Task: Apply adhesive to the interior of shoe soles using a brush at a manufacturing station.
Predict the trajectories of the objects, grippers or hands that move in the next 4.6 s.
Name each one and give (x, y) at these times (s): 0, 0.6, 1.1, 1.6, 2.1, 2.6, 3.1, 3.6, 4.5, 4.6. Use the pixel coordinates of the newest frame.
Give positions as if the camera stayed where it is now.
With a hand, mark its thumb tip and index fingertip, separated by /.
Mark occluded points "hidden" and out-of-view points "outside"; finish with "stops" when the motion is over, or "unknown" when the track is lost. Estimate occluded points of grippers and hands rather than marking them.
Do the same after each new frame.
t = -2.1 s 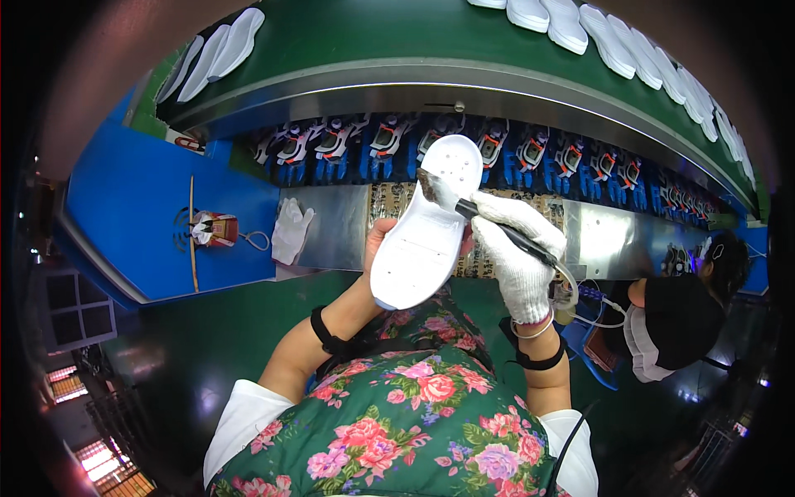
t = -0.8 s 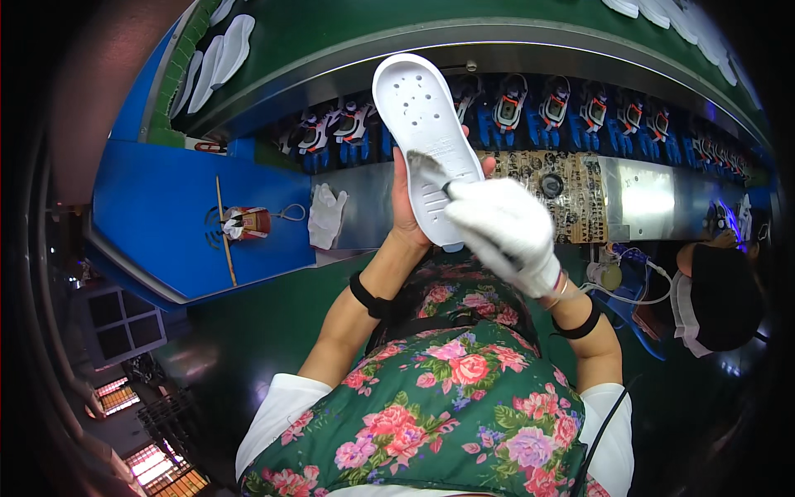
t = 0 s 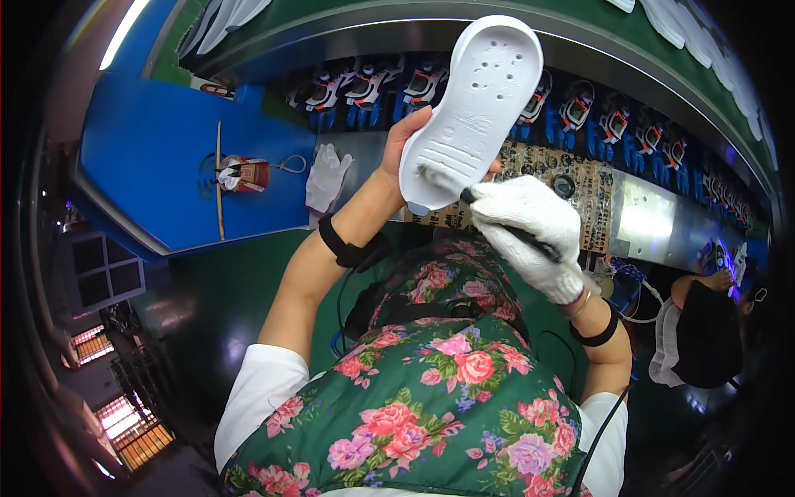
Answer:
adhesive brush with black handle: (475, 199) (485, 181) (539, 147) (555, 195) (588, 222) (556, 175) (539, 166) (533, 173) (479, 227) (473, 235)
white shoe sole: (472, 114) (471, 119) (328, 35) (308, 10) outside outside stops
white shoe sole: hidden hidden hidden hidden outside (522, 181) (524, 196) (504, 177) (493, 125) (493, 125)
left hand: (421, 103)/(488, 109) (420, 102)/(481, 105) (250, 49)/(355, 0) outside outside (462, 186)/(500, 179) (460, 152)/(530, 157) (432, 135)/(501, 133) (398, 86)/(497, 109) (402, 84)/(500, 110)
right hand: (485, 231)/(479, 215) (499, 195)/(495, 174) (552, 162)/(551, 140) (568, 205)/(570, 191) (599, 232)/(599, 218) (560, 199)/(563, 172) (535, 210)/(529, 184) (535, 208)/(541, 190) (497, 245)/(490, 230) (494, 256)/(487, 241)

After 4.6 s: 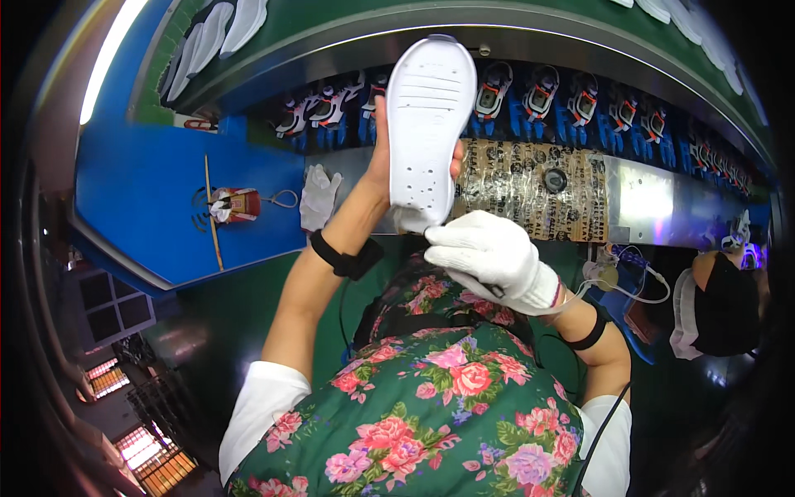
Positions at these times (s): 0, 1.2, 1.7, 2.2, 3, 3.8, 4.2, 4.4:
adhesive brush with black handle: (435, 236) (505, 120) (477, 153) (480, 175) (441, 248) (454, 225) (495, 122) (530, 155)
white shoe sole: (426, 130) (440, 113) (472, 177) (444, 153) (420, 132) (447, 113) (445, 149) (361, 100)
left hand: (360, 104)/(455, 113) (379, 114)/(447, 95) (430, 178)/(481, 175) (402, 154)/(474, 135) (372, 132)/(455, 121) (389, 116)/(465, 111) (401, 141)/(466, 143) (284, 119)/(386, 78)
right hand: (460, 254)/(446, 240) (530, 127)/(520, 105) (484, 198)/(476, 168) (485, 208)/(480, 191) (458, 255)/(449, 241) (463, 261)/(458, 248) (500, 149)/(497, 132) (539, 168)/(535, 145)

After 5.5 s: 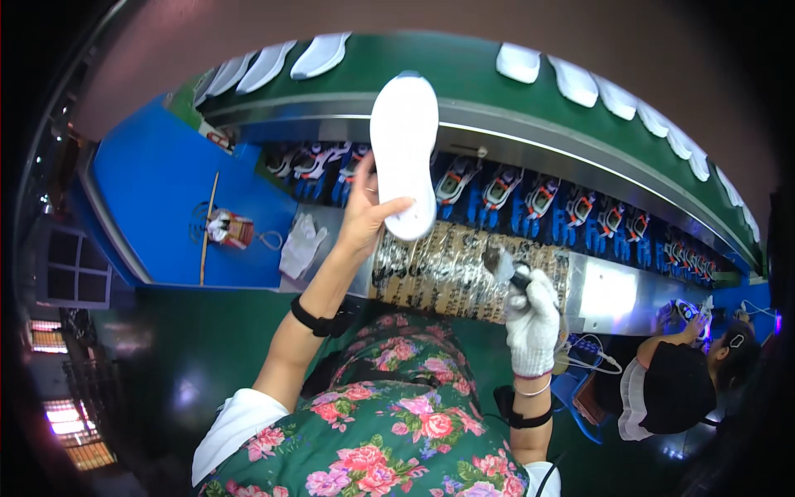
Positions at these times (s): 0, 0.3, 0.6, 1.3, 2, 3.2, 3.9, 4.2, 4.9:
adhesive brush with black handle: (519, 281) (479, 259) (480, 239) (455, 268) (408, 328) (525, 238) (466, 290) (463, 296) (452, 302)
white shoe sole: (404, 155) (437, 259) (442, 275) (436, 265) (421, 234) (463, 188) (455, 278) (462, 266) (465, 248)
left hand: (410, 202)/(390, 162) (421, 280)/(457, 253) (393, 241)/(471, 250) (386, 230)/(451, 235) (361, 200)/(441, 217) (384, 178)/(454, 177) (423, 263)/(467, 267) (421, 248)/(479, 248) (403, 214)/(472, 218)
right hand: (534, 287)/(534, 273) (488, 276)/(493, 252) (475, 263)/(482, 243) (453, 303)/(453, 285) (428, 341)/(420, 330) (544, 248)/(539, 230) (473, 310)/(471, 293) (468, 319)/(468, 305) (454, 334)/(452, 324)

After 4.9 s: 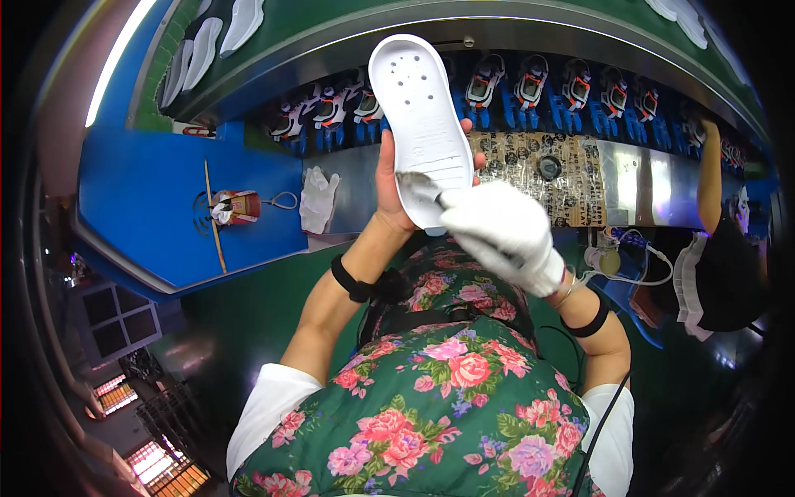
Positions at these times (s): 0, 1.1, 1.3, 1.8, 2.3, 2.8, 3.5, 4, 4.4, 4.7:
adhesive brush with black handle: (447, 203) (454, 205) (482, 107) (510, 168) (550, 175) (537, 160) (472, 195) (487, 167) (465, 224) (459, 229)
white shoe sole: (421, 132) (406, 120) (423, 148) (264, 13) outside stops
white shoe sole: outside outside outside outside outside (419, 146) (473, 190) (454, 174) (442, 157) (434, 138)
left hand: (375, 130)/(451, 114) (380, 113)/(450, 111) (393, 139)/(456, 140) (254, 44)/(312, 2) outside (413, 162)/(436, 143) (412, 169)/(484, 156) (393, 152)/(466, 141) (380, 142)/(476, 138) (368, 128)/(469, 129)
right hand: (460, 237)/(452, 225) (465, 224)/(460, 206) (489, 138)/(484, 120) (527, 175)/(524, 158) (569, 179)/(565, 165) (558, 168)/(551, 142) (487, 212)/(472, 191) (496, 215)/(489, 195) (485, 247)/(470, 231) (485, 252)/(472, 239)

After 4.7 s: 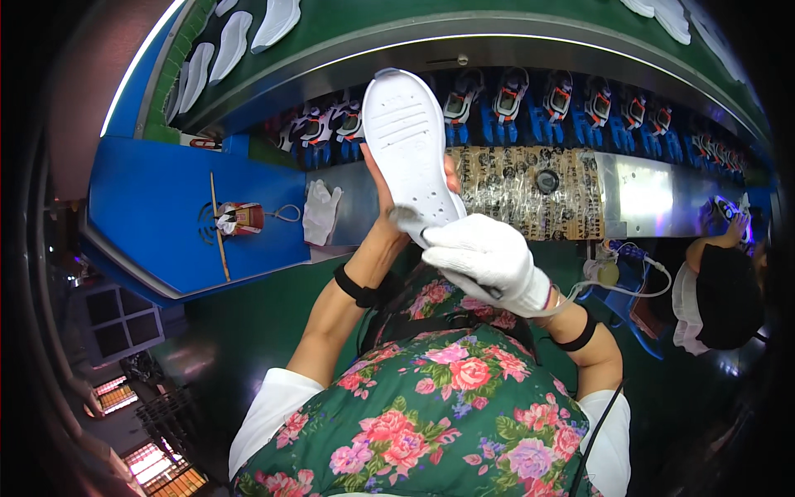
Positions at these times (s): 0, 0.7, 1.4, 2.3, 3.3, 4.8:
adhesive brush with black handle: (430, 239) (429, 255) (517, 125) (485, 178) (442, 239) (500, 123)
white shoe sole: (411, 157) (434, 159) (394, 43) (462, 196) (425, 139) (457, 161)
left hand: (353, 148)/(444, 147) (379, 117)/(464, 135) (340, 64)/(402, 34) (426, 193)/(479, 188) (374, 144)/(452, 121) (420, 154)/(478, 153)
right hand: (455, 259)/(439, 247) (452, 271)/(438, 265) (543, 128)/(530, 110) (491, 214)/(485, 198) (460, 263)/(448, 252) (509, 146)/(504, 130)

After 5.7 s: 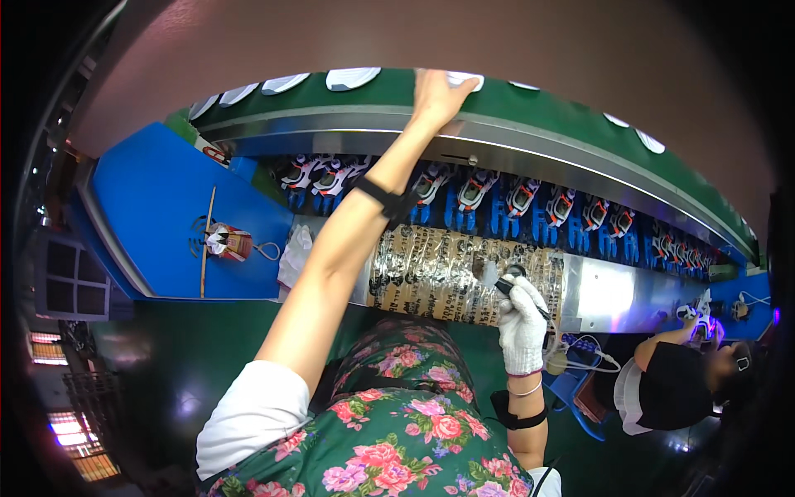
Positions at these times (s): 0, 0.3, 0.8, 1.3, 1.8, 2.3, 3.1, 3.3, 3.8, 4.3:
adhesive brush with black handle: (504, 286) (527, 291) (503, 278) (491, 291) (447, 301) (457, 292) (422, 332) (432, 320) (515, 231) (504, 266)
white shoe sole: (462, 81) (434, 172) (463, 288) (461, 298) (454, 271) (446, 243) (455, 247) (472, 252) (488, 113) (466, 269)
left hand: (480, 90)/(458, 68) (421, 214)/(411, 176) (407, 248)/(484, 271) (415, 260)/(477, 269) (395, 235)/(470, 241) (384, 213)/(470, 234) (413, 187)/(481, 231) (441, 192)/(491, 246) (427, 98)/(464, 87) (422, 259)/(477, 267)
right hand: (517, 293)/(518, 279) (542, 298)/(539, 282) (500, 295)/(509, 277) (480, 313)/(484, 296) (460, 326)/(456, 312) (462, 325)/(459, 313) (438, 352)/(431, 341) (445, 342)/(436, 334) (532, 241)/(528, 225) (508, 280)/(511, 262)

